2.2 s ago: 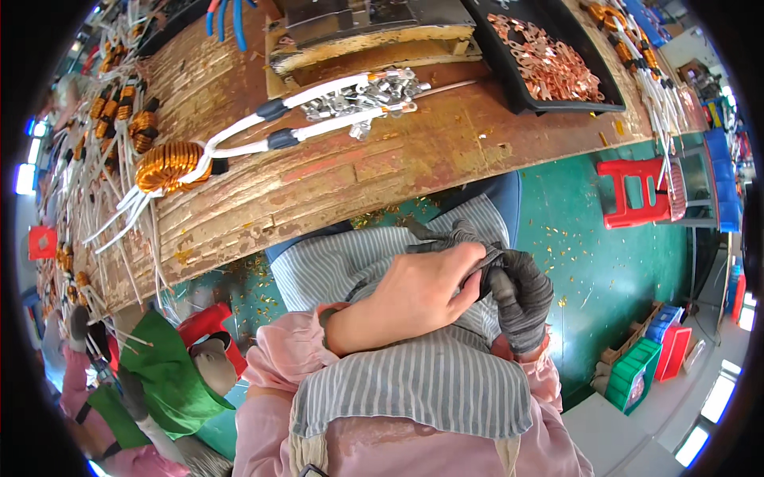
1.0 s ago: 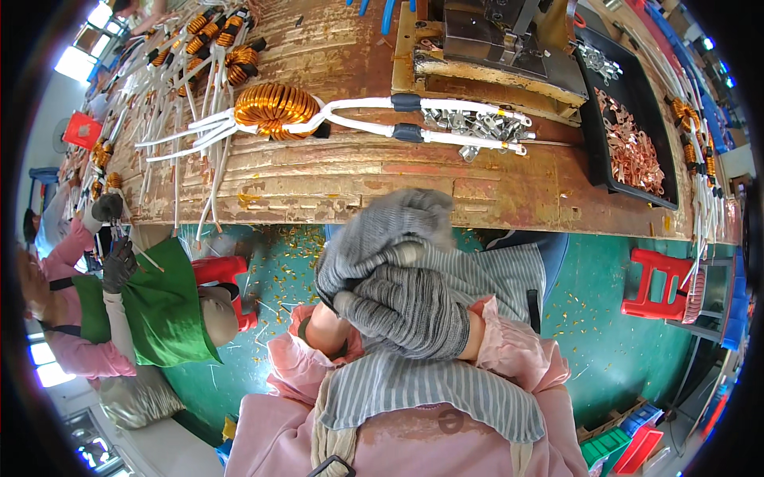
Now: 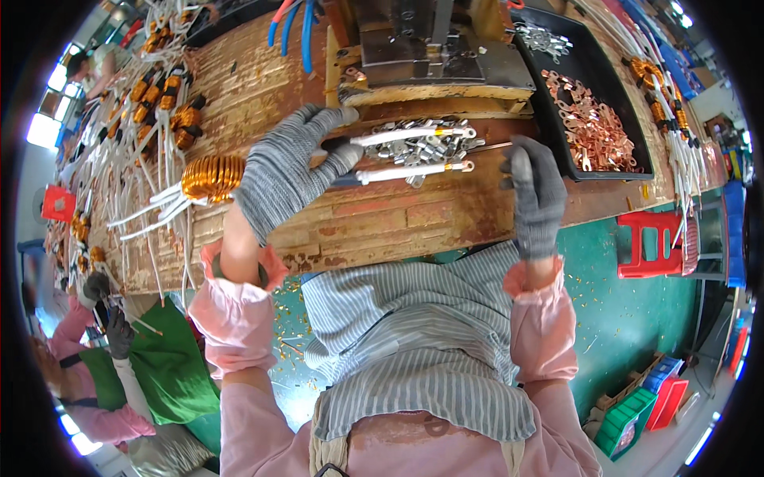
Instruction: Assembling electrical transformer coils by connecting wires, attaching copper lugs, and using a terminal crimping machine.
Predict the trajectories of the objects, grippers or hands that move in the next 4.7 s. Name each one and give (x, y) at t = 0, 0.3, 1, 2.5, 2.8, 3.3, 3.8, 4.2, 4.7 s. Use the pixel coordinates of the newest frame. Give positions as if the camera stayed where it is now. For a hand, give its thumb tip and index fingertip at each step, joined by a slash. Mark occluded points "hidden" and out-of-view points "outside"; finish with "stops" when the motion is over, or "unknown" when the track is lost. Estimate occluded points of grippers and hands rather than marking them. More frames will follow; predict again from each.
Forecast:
copper toroidal coil with white leads and lugs: (215, 178) (210, 182) (197, 162) (244, 177) (243, 181) (245, 179) (236, 184) (241, 182) (187, 181)
left hand: (348, 148)/(345, 113) (347, 157)/(352, 130) (328, 98)/(319, 121) (322, 75)/(329, 63) (322, 72)/(329, 62) (324, 74)/(331, 63) (321, 74)/(328, 63) (324, 71)/(332, 63) (330, 111)/(344, 95)
right hand: (515, 158)/(513, 144) (480, 129)/(471, 126) (467, 73)/(460, 68) (454, 42)/(442, 40) (444, 41)/(436, 40) (446, 42)/(436, 38) (482, 31)/(471, 29) (540, 66)/(527, 64) (536, 130)/(510, 138)

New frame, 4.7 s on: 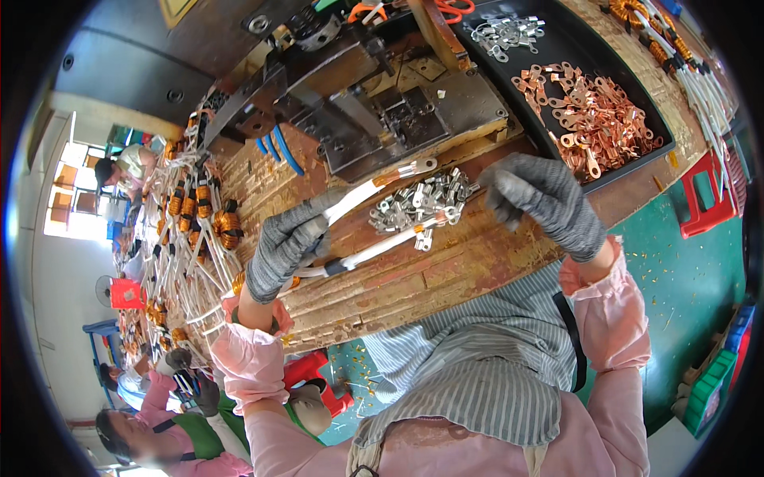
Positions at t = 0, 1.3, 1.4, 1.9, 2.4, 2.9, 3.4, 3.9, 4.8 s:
copper toroidal coil with white leads and lugs: (241, 284) (240, 278) (237, 274) (225, 271) (248, 275) (251, 258) (254, 256) (251, 261) (289, 310)
left hand: (320, 223)/(331, 197) (343, 234)/(341, 206) (337, 230)/(335, 199) (328, 201)/(313, 200) (305, 191)/(303, 177) (296, 183)/(303, 174) (295, 184)/(301, 165) (297, 185)/(302, 168) (404, 325)/(413, 309)
right hand: (505, 178)/(490, 187) (425, 147)/(412, 144) (423, 145)/(409, 125) (410, 139)/(408, 126) (402, 122)/(397, 117) (394, 115)/(393, 110) (392, 114)/(392, 109) (490, 77)/(486, 73) (337, 305)/(364, 293)

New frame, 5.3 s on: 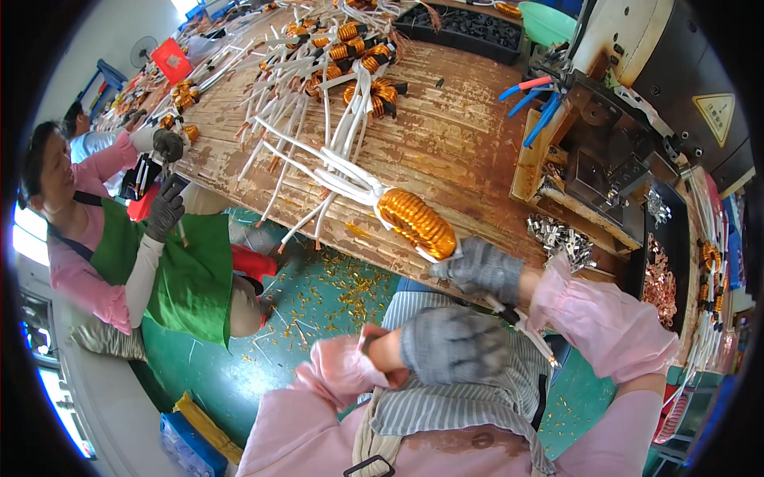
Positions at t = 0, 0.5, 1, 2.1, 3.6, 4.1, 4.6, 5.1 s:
copper toroidal coil with white leads and lugs: (417, 223) (601, 386) (687, 373) hidden hidden hidden hidden hidden
copper toroidal coil with white leads: hidden hidden hidden (387, 60) (387, 60) (383, 65) (407, 106) (429, 78)
copper toroidal coil with white leads: (380, 97) (380, 97) (380, 97) (380, 97) (378, 113) (420, 120) stops
left hand: (487, 368)/(501, 352) (477, 334)/(474, 326) (510, 300)/(513, 282) (513, 280)/(513, 248) (345, 159)/(349, 122) (386, 81)/(378, 55) (389, 120)/(409, 90) (400, 94)/(431, 57)
right hand: (440, 275)/(457, 278) (581, 403)/(603, 371) (681, 388)/(662, 390) unknown

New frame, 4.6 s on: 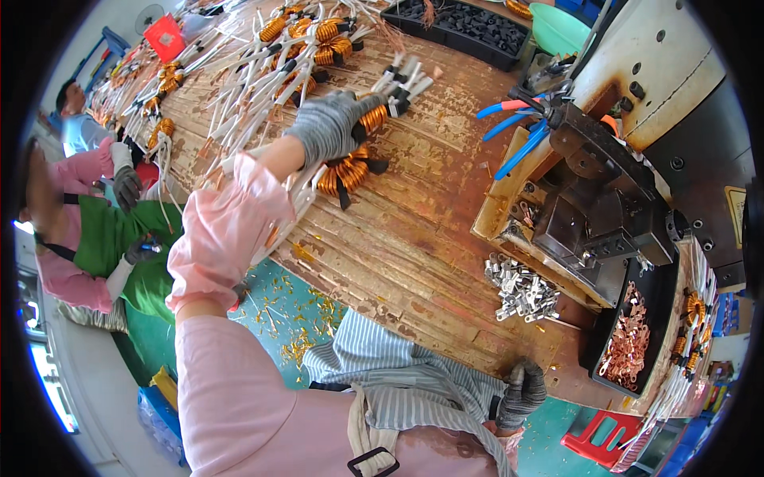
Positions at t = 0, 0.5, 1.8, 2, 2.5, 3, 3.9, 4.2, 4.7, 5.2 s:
copper toroidal coil with white leads: (370, 117) (379, 96) (438, 175) stops
left hand: (351, 130)/(378, 96) (351, 111)/(390, 67) (379, 101)/(372, 89) (351, 56)/(337, 39) (360, 93)/(341, 79) (339, 3)/(344, 2) (335, 87)/(328, 56) (332, 98)/(323, 64) (341, 46)/(334, 33) (394, 53)/(383, 77)

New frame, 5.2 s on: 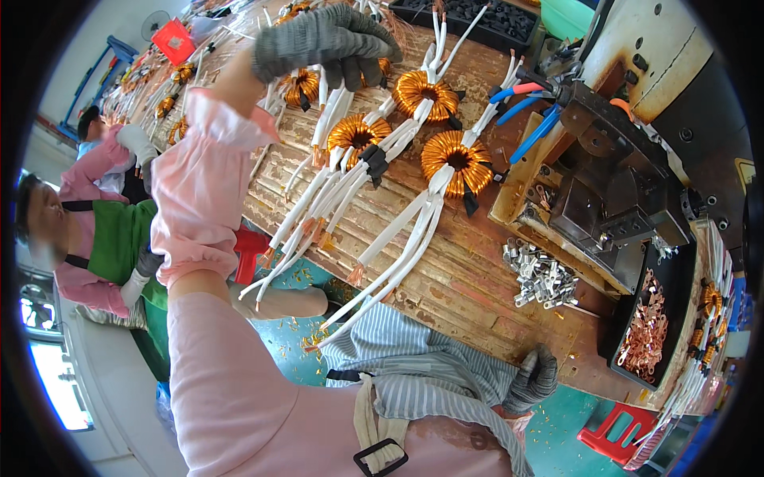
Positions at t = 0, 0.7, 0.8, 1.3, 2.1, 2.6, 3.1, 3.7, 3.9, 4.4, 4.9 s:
copper toroidal coil with white leads: hidden (338, 40) (336, 38) (311, 72) (297, 109) stops
copper toroidal coil with white leads: hidden hidden hidden hidden hidden (284, 60) (385, 50) (392, 76) stops
copper toroidal coil with white leads: hidden hidden hidden hidden hidden hidden hidden (321, 74) (321, 74) (321, 38) outside
left hand: (393, 40)/(384, 64) (315, 75)/(304, 68) (310, 69)/(299, 63) (267, 136)/(263, 118) (287, 53)/(274, 51) (275, 45)/(265, 49) (339, 101)/(330, 84) (354, 249)/(357, 207) (330, 46)/(318, 17) (332, 54)/(316, 25) (366, 2)/outside
right hand: (534, 354)/(540, 349) (533, 354)/(538, 348) (533, 353)/(540, 348) (534, 351)/(540, 345) (533, 355)/(540, 349) (533, 352)/(542, 345) (525, 348)/(533, 339) (525, 343)/(531, 337) (522, 346)/(527, 339) (529, 345)/(532, 338) (528, 345)/(533, 338)

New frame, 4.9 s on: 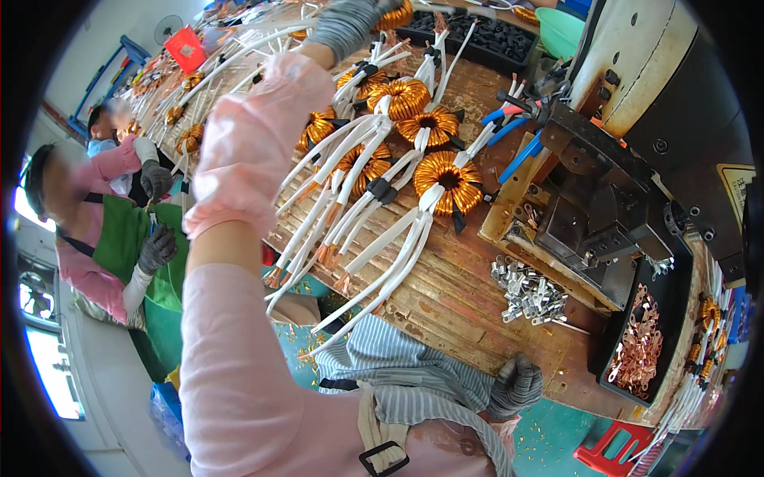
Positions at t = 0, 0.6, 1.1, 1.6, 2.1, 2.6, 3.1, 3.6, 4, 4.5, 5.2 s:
copper toroidal coil with white leads: (448, 182) (448, 182) (456, 187) (448, 201) (397, 259) (314, 279) (199, 231) (403, 355) (412, 253) (401, 238) (401, 230)
copper toroidal coil with white leads: (392, 12) (401, 59) (401, 59) (401, 59) (401, 59) (401, 59) (401, 59) (401, 59) (401, 59) (401, 59) hidden
left hand: (376, 26)/outside (440, 136)/(448, 118) (428, 239)/(415, 201) (404, 228)/(412, 187) (346, 338)/(357, 311) (305, 394)/(304, 378) (357, 442)/(372, 424) (379, 332)/(430, 336) (388, 255)/(440, 235) (434, 316)/(471, 303) (445, 304)/(468, 292)
right hand: (517, 362)/(522, 355) (516, 363)/(521, 357) (498, 363)/(506, 355) (452, 224)/(425, 230) (368, 267)/(363, 269) (280, 336)/(291, 320) (277, 352)/(321, 297) (412, 389)/(412, 372) (457, 320)/(463, 319) (475, 342)/(475, 335) (476, 370)/(484, 368)

